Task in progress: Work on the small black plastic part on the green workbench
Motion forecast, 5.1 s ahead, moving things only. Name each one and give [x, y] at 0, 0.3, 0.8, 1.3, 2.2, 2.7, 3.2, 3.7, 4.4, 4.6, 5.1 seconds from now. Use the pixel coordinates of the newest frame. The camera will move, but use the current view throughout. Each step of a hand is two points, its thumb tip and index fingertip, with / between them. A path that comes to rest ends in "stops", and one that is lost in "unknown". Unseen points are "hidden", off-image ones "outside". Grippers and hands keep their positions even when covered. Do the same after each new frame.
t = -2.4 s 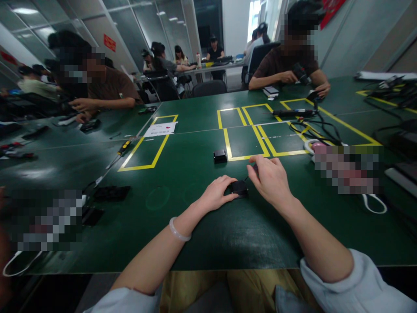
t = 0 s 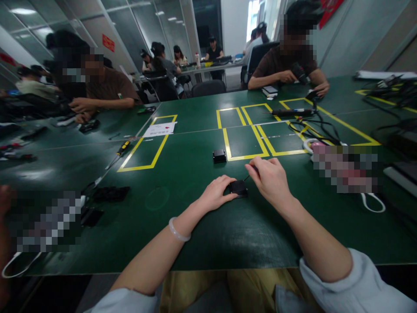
small thin screwdriver: [250, 175] [249, 176] [249, 176] [249, 175] [250, 174] [251, 174] [250, 174] [250, 175] [254, 170] [254, 169] [239, 173]
right hand: [247, 166]/[251, 170] [249, 166]/[250, 168] [250, 166]/[251, 166] [250, 166]/[250, 167] [250, 166]/[250, 165] [249, 166]/[251, 166] [251, 166]/[251, 165] [251, 166]/[251, 164] [253, 163]/[258, 166] [252, 163]/[257, 166] [236, 168]/[240, 170]

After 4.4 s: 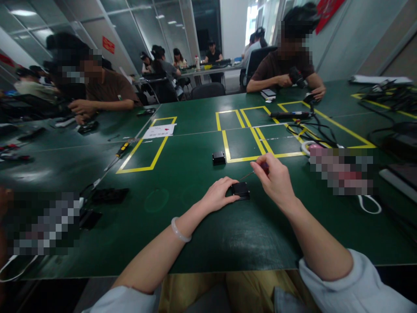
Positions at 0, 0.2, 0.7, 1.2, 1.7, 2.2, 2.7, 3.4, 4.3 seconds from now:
small thin screwdriver: [253, 172] [253, 171] [239, 175] [257, 169] [264, 170] [265, 167] [266, 168] [267, 166] [264, 163]
left hand: [241, 198]/[240, 185] [242, 198]/[241, 184] [243, 199]/[240, 183] [243, 201]/[240, 183] [228, 193]/[248, 182] [237, 190]/[251, 186] [236, 190]/[247, 185] [228, 178]/[242, 175] [232, 190]/[234, 180]
right hand: [253, 165]/[257, 168] [251, 165]/[256, 168] [235, 170]/[240, 172] [257, 162]/[261, 166] [264, 158]/[268, 164] [264, 157]/[267, 163] [265, 157]/[267, 163] [266, 156]/[270, 163] [261, 160]/[263, 161]

